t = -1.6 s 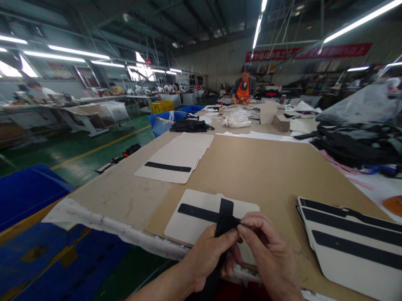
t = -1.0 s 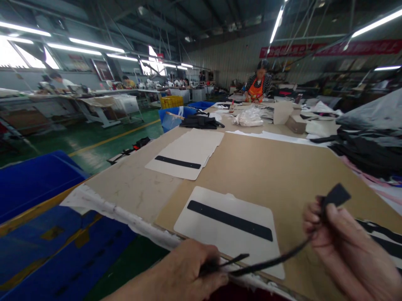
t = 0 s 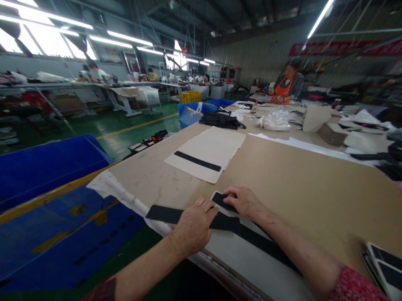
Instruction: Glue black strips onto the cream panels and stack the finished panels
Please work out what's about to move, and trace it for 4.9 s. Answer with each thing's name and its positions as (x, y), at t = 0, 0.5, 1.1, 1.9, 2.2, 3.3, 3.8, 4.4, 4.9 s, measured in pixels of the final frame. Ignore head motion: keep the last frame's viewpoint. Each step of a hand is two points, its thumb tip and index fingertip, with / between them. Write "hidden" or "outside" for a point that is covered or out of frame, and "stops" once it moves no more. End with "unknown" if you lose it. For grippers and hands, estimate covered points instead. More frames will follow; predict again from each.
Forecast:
cream panel with black back: (251, 249) (251, 249) (251, 249) (251, 249) (251, 249) (246, 238) (267, 235) outside outside
black strip: (242, 212) (241, 212) (254, 214) (253, 214) (253, 214) (256, 214) (274, 226) hidden hidden
black strip: (192, 218) (191, 217) (187, 216) (186, 214) (186, 215) (182, 206) (228, 225) (318, 262) (365, 282)
left hand: (211, 225)/(219, 213) (209, 224)/(217, 215) (207, 222)/(217, 213) (205, 219)/(216, 210) (205, 219)/(216, 211) (215, 209)/(220, 199) unknown
right hand: (225, 201)/(223, 200) (225, 200)/(221, 199) (299, 234)/(298, 233) (300, 236)/(299, 233) (300, 237)/(299, 234) (255, 284)/(261, 235) (308, 281)/(293, 270) outside outside

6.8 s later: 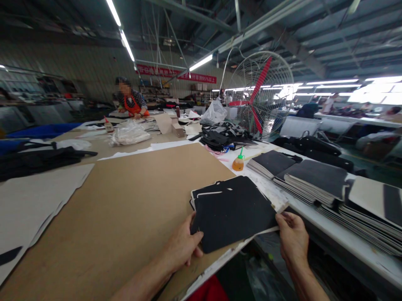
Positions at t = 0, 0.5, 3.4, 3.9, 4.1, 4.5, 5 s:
cream panel with black back: (234, 212) (230, 208) hidden (79, 294) stops
cream panel with black back: (15, 232) (15, 232) outside outside outside outside outside
black strip: (193, 227) (188, 225) outside outside outside outside outside
left hand: (201, 232)/(194, 213) (198, 228)/(197, 215) outside outside outside outside outside
right hand: (277, 212)/(282, 213) (268, 193)/(276, 191) unknown

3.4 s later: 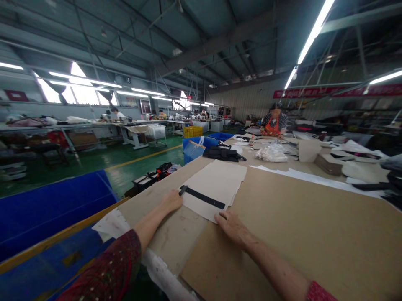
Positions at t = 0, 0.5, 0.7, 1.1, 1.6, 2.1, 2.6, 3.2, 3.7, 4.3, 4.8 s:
cream panel with black back: (205, 195) (233, 255) (266, 296) (269, 294) stops
black strip: hidden hidden hidden hidden hidden hidden hidden outside (307, 272) (248, 251) (248, 251)
black strip: (181, 192) (190, 244) (207, 289) (243, 293) outside (271, 295) (280, 296) (266, 290) (198, 256) stops
left hand: (184, 197)/(180, 194) (193, 250)/(198, 233) (209, 300)/(212, 268) (272, 300)/outside (291, 295)/outside (286, 284)/outside (294, 291)/outside (288, 291)/(287, 299) (219, 266)/(233, 262) (219, 265)/(230, 253) (218, 266)/(228, 253)

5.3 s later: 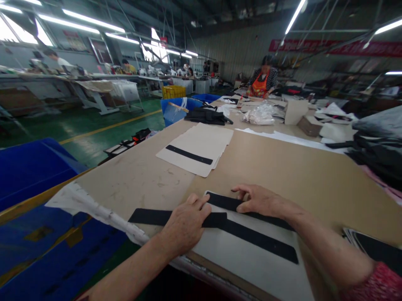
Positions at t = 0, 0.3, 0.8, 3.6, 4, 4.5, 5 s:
cream panel with black back: (192, 151) (192, 151) (192, 151) (191, 153) (192, 154) (221, 211) (244, 240)
black strip: (245, 208) (244, 214) (238, 214) hidden hidden (369, 239) (369, 239)
black strip: (175, 218) (172, 218) (170, 217) (131, 169) (138, 167) (171, 206) (218, 254)
left hand: (198, 223)/(208, 216) (197, 222)/(207, 214) (197, 219)/(207, 213) (166, 156)/(163, 154) (168, 157)/(165, 154) (173, 205)/(182, 193) (244, 239)/(243, 260)
right hand: (240, 210)/(231, 191) (284, 222)/(282, 221) (285, 222)/(286, 224) (253, 188)/(248, 176) (204, 179)/(205, 172) (273, 242)/(260, 230) (302, 268)/(290, 278)

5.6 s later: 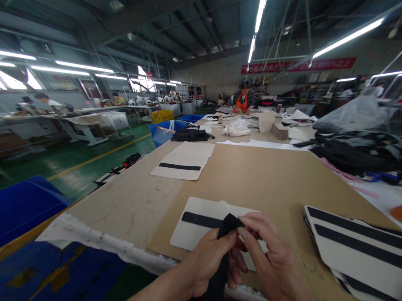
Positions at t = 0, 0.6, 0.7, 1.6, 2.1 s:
black strip: (221, 255) (243, 234) (256, 246) (210, 210) (222, 209)
left hand: (244, 228)/(249, 252) (234, 237)/(245, 256) (222, 239)/(225, 246) (191, 217)/(193, 220) (192, 217)/(196, 206)
right hand: (243, 231)/(236, 225) (253, 208)/(248, 210) (259, 196)/(257, 196) (199, 204)/(197, 204) (211, 209)/(205, 201)

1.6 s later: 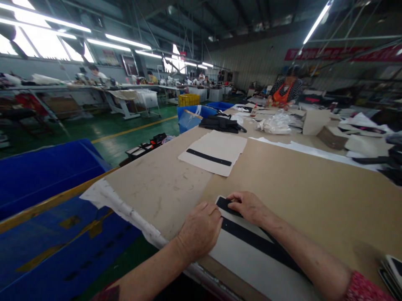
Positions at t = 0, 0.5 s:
black strip: (242, 216) (260, 220)
left hand: (222, 219)/(222, 222) (222, 218)/(225, 206)
right hand: (229, 205)/(225, 204) (245, 215)/(236, 204)

